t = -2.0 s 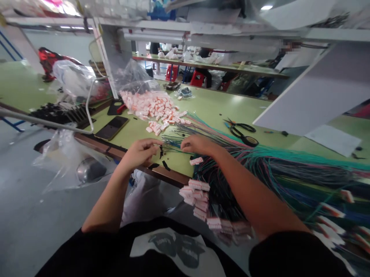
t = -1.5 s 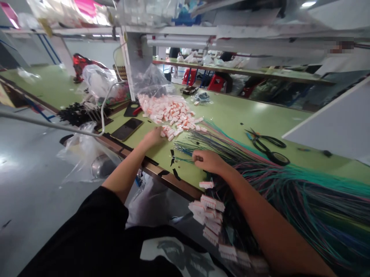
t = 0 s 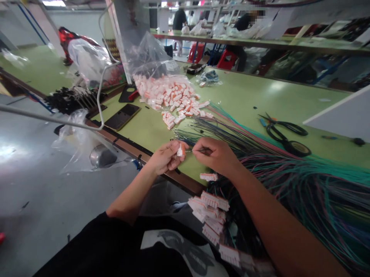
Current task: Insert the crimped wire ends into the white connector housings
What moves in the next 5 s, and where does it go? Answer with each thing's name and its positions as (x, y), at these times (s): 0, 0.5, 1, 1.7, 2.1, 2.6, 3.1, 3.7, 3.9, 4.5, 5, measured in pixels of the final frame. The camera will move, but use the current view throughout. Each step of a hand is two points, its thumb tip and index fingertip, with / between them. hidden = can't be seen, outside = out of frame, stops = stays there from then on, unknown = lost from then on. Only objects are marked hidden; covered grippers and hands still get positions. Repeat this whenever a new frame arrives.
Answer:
white connector housing: (181, 151) (181, 152) (184, 154) (183, 168) (183, 158) (183, 151) (182, 150) (184, 150) (184, 150) (189, 166) (190, 167)
green crimped wire: (197, 152) (196, 155) (197, 155) (200, 172) (198, 165) hidden hidden hidden hidden hidden hidden
yellow-green crimped wire: hidden hidden hidden hidden (207, 146) (195, 152) (195, 155) (193, 156) (194, 155) (202, 171) (203, 171)
left hand: (181, 141)/(187, 148) (185, 142)/(185, 147) (188, 144)/(186, 150) (191, 161)/(192, 165) (185, 154)/(190, 154) (184, 151)/(189, 146) (184, 150)/(188, 145) (191, 153)/(191, 147) (191, 152)/(190, 147) (191, 171)/(196, 165) (193, 173)/(198, 168)
right hand: (196, 152)/(197, 156) (194, 154)/(194, 158) (190, 155)/(190, 159) (209, 150)/(207, 151) (209, 147)/(207, 148) (193, 152)/(192, 154) (196, 154)/(194, 156) (192, 155)/(190, 158) (192, 154)/(193, 159) (214, 143)/(211, 144) (215, 145)/(213, 145)

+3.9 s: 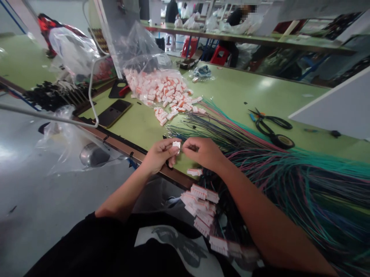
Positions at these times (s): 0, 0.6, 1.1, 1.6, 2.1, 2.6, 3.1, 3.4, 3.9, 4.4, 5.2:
white connector housing: (176, 145) (181, 161) (182, 162) (180, 155) (179, 150) (178, 150) (178, 149) (176, 146) (176, 146) (175, 144) (176, 148)
yellow-green crimped wire: (186, 150) (194, 165) (195, 166) (192, 159) (191, 154) (191, 154) hidden hidden hidden hidden hidden
blue crimped wire: hidden hidden (203, 141) (203, 136) (215, 136) (209, 139) (189, 144) (191, 146) (190, 148) stops
left hand: (182, 147)/(182, 142) (183, 166)/(189, 160) (185, 168)/(191, 163) (184, 157)/(187, 153) (185, 151)/(185, 148) (184, 150)/(185, 148) (184, 150)/(184, 148) (181, 146)/(182, 143) (181, 147)/(182, 142) (182, 146)/(180, 143) (182, 150)/(181, 147)
right hand: (185, 149)/(185, 154) (206, 137)/(203, 139) (207, 139)/(205, 140) (204, 135)/(201, 136) (217, 135)/(218, 139) (209, 140)/(208, 140) (186, 144)/(183, 146) (192, 146)/(191, 149) (192, 148)/(190, 150) (188, 148)/(187, 152) (185, 151)/(185, 154)

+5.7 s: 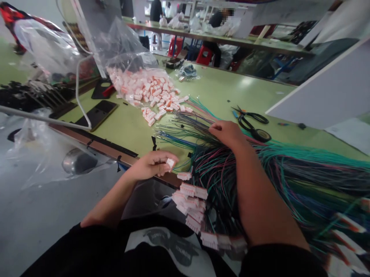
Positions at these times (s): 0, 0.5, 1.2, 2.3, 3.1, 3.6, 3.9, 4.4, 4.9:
white connector housing: (171, 163) (170, 165) (170, 164) (169, 158) (169, 158) (169, 156) (164, 145) stops
black crimped wire: hidden hidden hidden (210, 133) (196, 129) (198, 126) (182, 138) (179, 144) (178, 143)
left hand: (173, 167)/(178, 163) (171, 170)/(178, 167) (172, 167)/(176, 166) (171, 159)/(175, 155) (171, 159)/(175, 155) (171, 157)/(175, 153) (168, 147)/(171, 141) (169, 146)/(171, 140) (171, 143)/(172, 140)
right hand: (208, 130)/(206, 133) (211, 142)/(208, 141) (206, 138)/(202, 135) (210, 135)/(207, 135) (196, 128)/(193, 131) (199, 127)/(194, 126) (182, 138)/(179, 139) (178, 146)/(178, 149) (175, 142)/(174, 146)

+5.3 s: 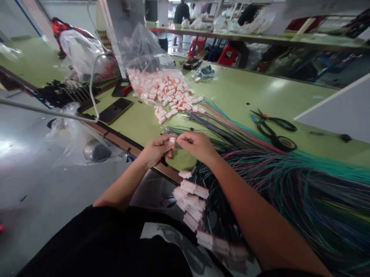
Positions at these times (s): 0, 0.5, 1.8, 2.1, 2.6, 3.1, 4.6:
white connector housing: (172, 141) (172, 142) (175, 144) (175, 143) (178, 144) (180, 139) (179, 141)
gray crimped wire: hidden hidden hidden hidden (227, 135) (230, 122) (192, 142)
left hand: (178, 142)/(179, 140) (177, 144)/(179, 139) (184, 148)/(182, 143) (182, 146)/(180, 141) (181, 149)/(184, 143) (187, 143)/(187, 139) (187, 144)/(185, 140)
right hand: (179, 140)/(178, 145) (183, 144)/(185, 149) (180, 146)/(179, 151) (225, 132)/(220, 135) (230, 137)/(224, 138) (230, 126)/(226, 125) (191, 142)/(190, 145)

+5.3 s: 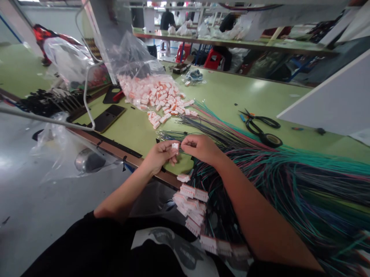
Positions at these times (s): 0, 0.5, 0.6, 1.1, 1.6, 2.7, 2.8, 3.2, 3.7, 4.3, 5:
teal crimped wire: hidden hidden hidden hidden (239, 136) (246, 116) (284, 113) (190, 139) (192, 141) (191, 143) (188, 145)
right hand: (182, 147)/(183, 150) (181, 149)/(181, 153) (182, 146)/(182, 150) (244, 139)/(238, 139) (240, 136)/(237, 137) (250, 118)/(244, 122) (267, 112)/(255, 115) (188, 141)/(183, 141) (192, 141)/(189, 144) (191, 142)/(190, 145) (187, 143)/(186, 147)

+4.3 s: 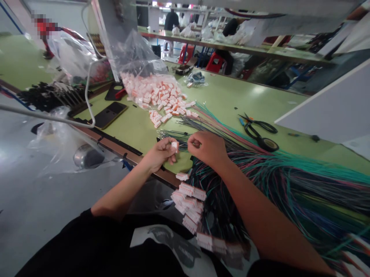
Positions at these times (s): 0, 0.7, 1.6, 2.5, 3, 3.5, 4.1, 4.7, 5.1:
pink crimped wire: hidden hidden hidden (237, 136) (210, 128) (188, 142) (189, 143) (186, 146) (188, 146)
right hand: (192, 143)/(190, 146) (188, 144)/(186, 147) (182, 147)/(182, 151) (238, 137)/(234, 140) (212, 131)/(207, 130) (187, 143)/(185, 146) (188, 144)/(188, 148) (185, 145)/(185, 149) (194, 136)/(192, 140)

